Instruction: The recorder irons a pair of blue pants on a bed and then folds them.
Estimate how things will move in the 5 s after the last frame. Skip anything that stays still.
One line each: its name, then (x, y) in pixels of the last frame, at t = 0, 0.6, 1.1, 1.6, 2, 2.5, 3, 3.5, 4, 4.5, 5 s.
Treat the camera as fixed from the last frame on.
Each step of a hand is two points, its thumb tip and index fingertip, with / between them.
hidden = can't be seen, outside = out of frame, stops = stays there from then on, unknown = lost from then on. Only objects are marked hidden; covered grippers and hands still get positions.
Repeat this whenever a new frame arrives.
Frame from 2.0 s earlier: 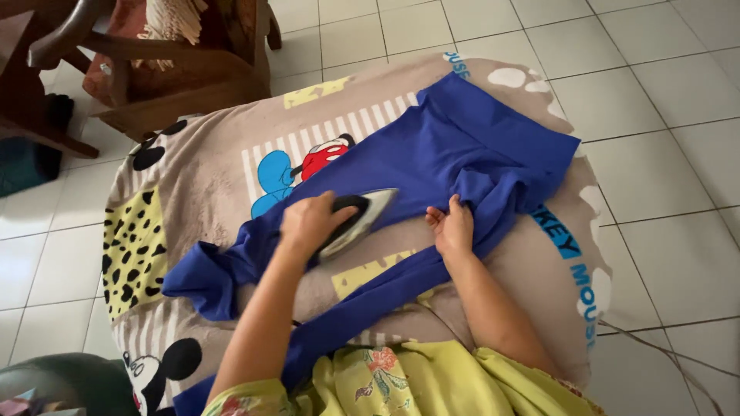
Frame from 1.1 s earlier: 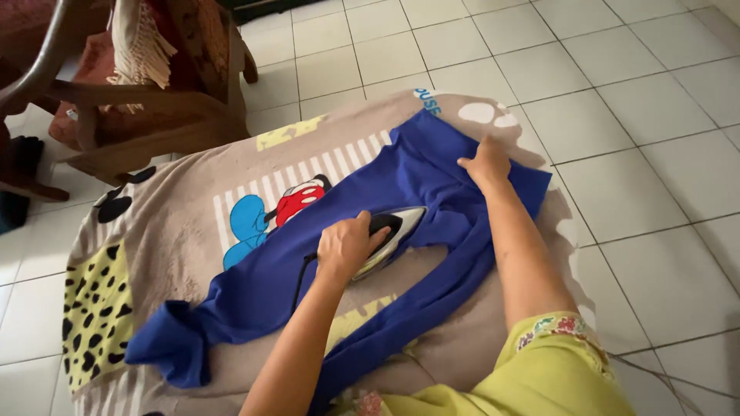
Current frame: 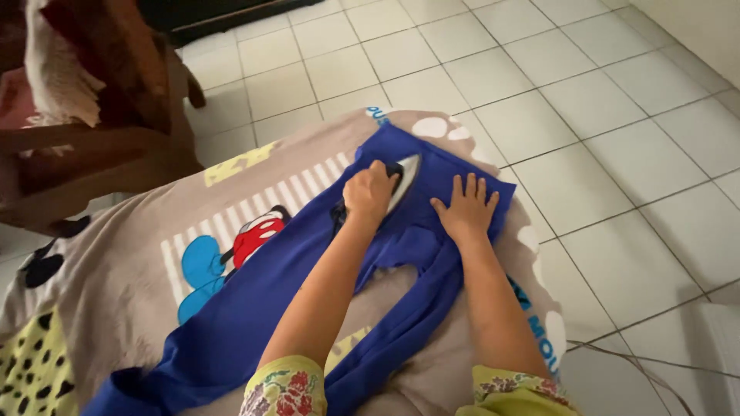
black and silver clothes iron: (390, 188) (396, 171) (456, 191) (389, 169) (379, 168) (447, 200) (433, 213) (443, 210) (399, 184) (392, 212) (332, 254)
blue pants: (399, 229) (402, 222) (378, 214) (401, 224) (400, 223) (371, 216) (399, 245) (410, 252) (407, 225) (419, 223) (389, 225)
left hand: (400, 176)/(381, 178) (397, 153)/(377, 155) (466, 186)/(441, 180) (394, 157)/(373, 157) (384, 157)/(362, 155) (456, 193)/(436, 189) (442, 207)/(419, 197) (447, 204)/(423, 196) (403, 167)/(382, 172) (399, 200)/(375, 200) (335, 245)/(310, 254)
right hand: (433, 201)/(460, 175) (495, 203)/(518, 191) (514, 187)/(511, 201) (497, 194)/(502, 200) (505, 194)/(513, 203) (500, 189)/(508, 174) (499, 181)/(514, 185) (496, 182)/(508, 177) (506, 186)/(536, 167) (509, 194)/(535, 172) (413, 145)/(428, 143)

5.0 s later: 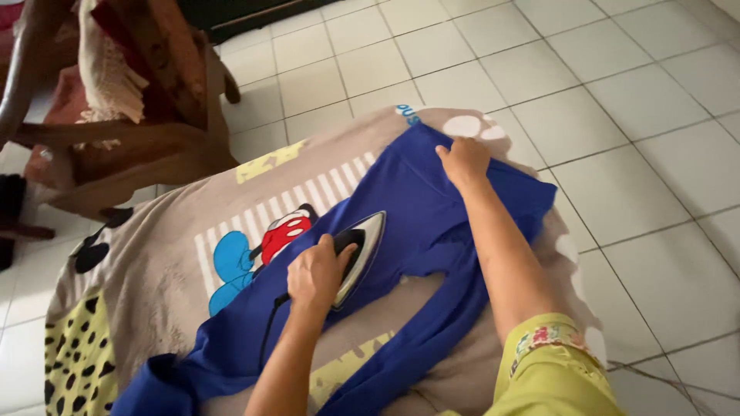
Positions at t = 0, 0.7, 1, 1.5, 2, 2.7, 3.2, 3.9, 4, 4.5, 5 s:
black and silver clothes iron: (350, 254) (396, 184) (395, 186) (318, 228) (299, 313) (306, 282) (316, 257) (410, 235) (411, 236) (410, 236) (317, 325)
blue pants: (410, 225) (419, 227) (423, 228) (393, 226) (393, 226) (386, 228) (397, 226) (436, 232) (439, 233) (440, 226) (374, 246)
left hand: (354, 246)/(329, 253) (401, 171)/(381, 175) (399, 173)/(378, 175) (318, 212)/(297, 217) (298, 305)/(271, 304) (308, 275)/(286, 273) (318, 243)/(295, 248) (415, 218)/(394, 219) (414, 220)/(393, 221) (412, 221)/(392, 222) (319, 322)/(294, 316)
right hand: (438, 144)/(454, 142) (451, 155)/(464, 140) (471, 164)/(483, 156) (442, 205)/(454, 178) (440, 262)/(411, 248) (417, 246)/(434, 250) (427, 247)/(444, 231) (437, 254)/(459, 219) (436, 253)/(459, 219) (439, 255)/(458, 220) (399, 255)/(396, 229)

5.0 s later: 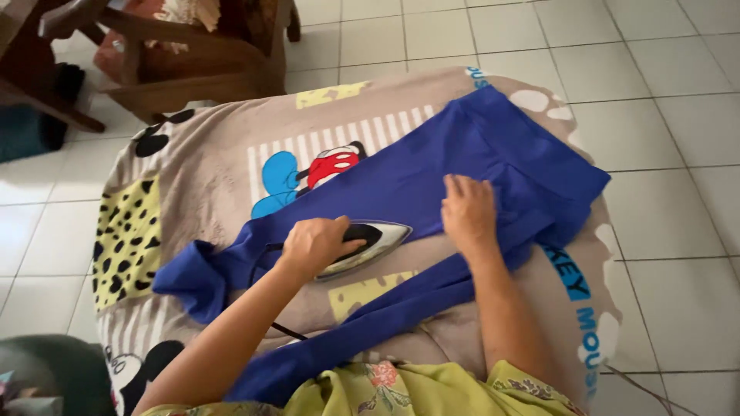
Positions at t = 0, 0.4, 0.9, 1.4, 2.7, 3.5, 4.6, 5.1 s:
black and silver clothes iron: (361, 245) (352, 199) (350, 193) (337, 256) (404, 180) (276, 295) (272, 283) (197, 270)
blue pants: (428, 187) (428, 187) (428, 187) (428, 187) (428, 187) (428, 187) (428, 187) (433, 171)
left hand: (365, 242)/(341, 233) (356, 192)/(331, 189) (354, 178)/(341, 169) (342, 254)/(316, 249) (414, 168)/(397, 167) (291, 290)/(270, 278) (282, 274)/(260, 269) (174, 268)/(165, 251)
right hand: (446, 203)/(450, 177) (421, 213)/(435, 184) (427, 206)/(441, 181) (431, 203)/(443, 180) (440, 195)/(457, 169) (425, 209)/(439, 182) (385, 246)/(374, 217) (430, 187)/(428, 184)

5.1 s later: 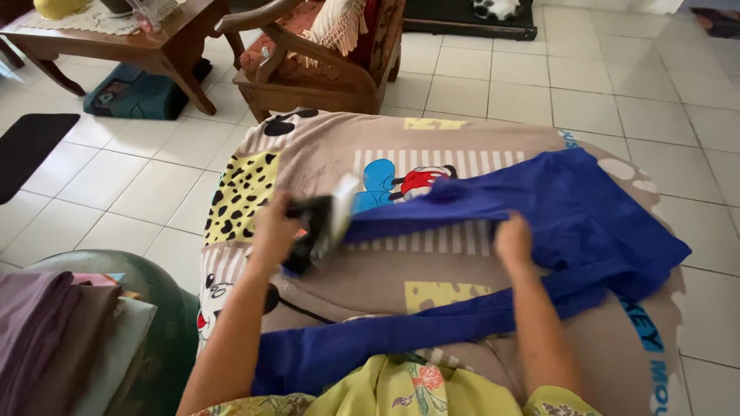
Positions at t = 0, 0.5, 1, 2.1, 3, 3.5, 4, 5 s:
black and silver clothes iron: (320, 223) (265, 199) (270, 196) (272, 194) (279, 192) stops
blue pants: (520, 206) (532, 230) (532, 231) (530, 230) (523, 231) (538, 218) (556, 231) (523, 188)
left hand: (297, 218)/(295, 202) (257, 215)/(247, 205) (262, 212)/(250, 200) (265, 211)/(252, 200) (378, 254)/(378, 250) (372, 221)/(365, 205) (394, 340)/(404, 315) (335, 124)/(312, 94)
right hand: (510, 221)/(507, 218) (556, 231)/(563, 224) (565, 233)/(568, 222) (567, 232)/(572, 219) (562, 205)/(546, 213) (540, 195)/(563, 168) (618, 257)/(608, 253) (613, 219)/(602, 206)

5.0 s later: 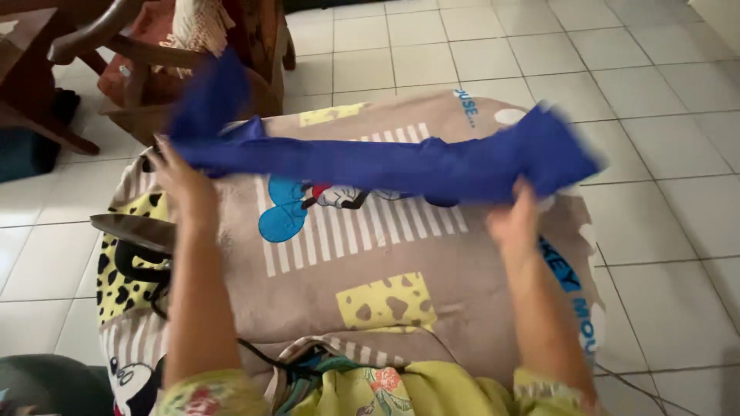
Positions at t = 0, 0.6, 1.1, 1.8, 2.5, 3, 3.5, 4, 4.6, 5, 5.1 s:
blue pants: (428, 168) (423, 194) (432, 221) (400, 96) (431, 210) (448, 205) (448, 205) (446, 214) stops
left hand: (212, 151)/(167, 126) (357, 209)/(390, 216) (275, 231)/(244, 217) (188, 109)/(148, 86) (258, 238)/(256, 237) (282, 208)/(283, 190) (344, 213)/(330, 199) (421, 224)/(416, 205) (447, 233)/(438, 198) (438, 253)/(426, 216) (425, 259)/(412, 221)
right hand: (519, 176)/(507, 164) (517, 234)/(485, 225) (561, 235)/(532, 212) (560, 81)/(548, 73) (519, 259)/(538, 239) (404, 237)/(406, 210) (403, 241)/(409, 210) (526, 188)/(554, 181) (558, 203)/(581, 203) (559, 240)/(585, 247) (577, 245)/(597, 256)

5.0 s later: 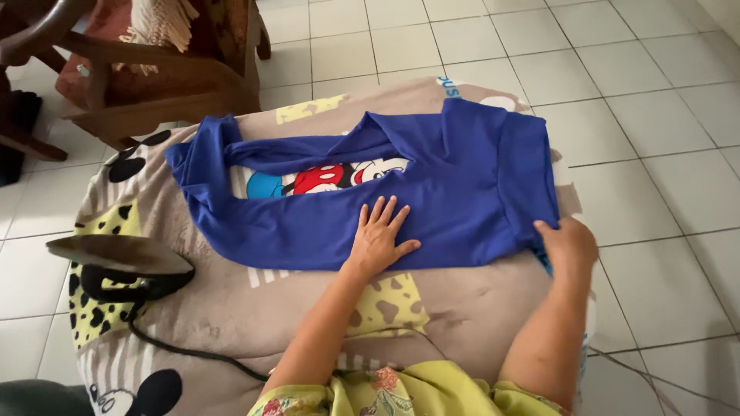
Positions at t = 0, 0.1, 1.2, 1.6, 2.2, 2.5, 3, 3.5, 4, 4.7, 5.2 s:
black and silver clothes iron: (125, 267) (125, 267) (125, 267) (125, 267) (146, 253) (235, 222) (372, 215) (395, 204) (373, 216) (396, 198) (415, 223)
blue pants: (434, 206) (431, 206) (394, 207) (416, 210) stops
left hand: (419, 245)/(406, 207) (407, 252)/(391, 213) (256, 194)/(252, 189) (285, 217)/(260, 200) (129, 266)/(107, 271) (229, 216)/(197, 219) (379, 208)/(352, 204) (397, 194)/(376, 192) (374, 204)/(353, 206) (399, 188)/(379, 189) (420, 216)/(394, 213)
right hand: (540, 223)/(566, 229) (557, 227)/(577, 237) (383, 219)/(405, 181) (402, 207)/(428, 178) (403, 222)/(418, 193) (408, 229)/(429, 196) (425, 225)/(450, 193) (424, 225)/(451, 193) (421, 179)/(418, 159) (444, 165)/(462, 140) (521, 196)/(553, 182)

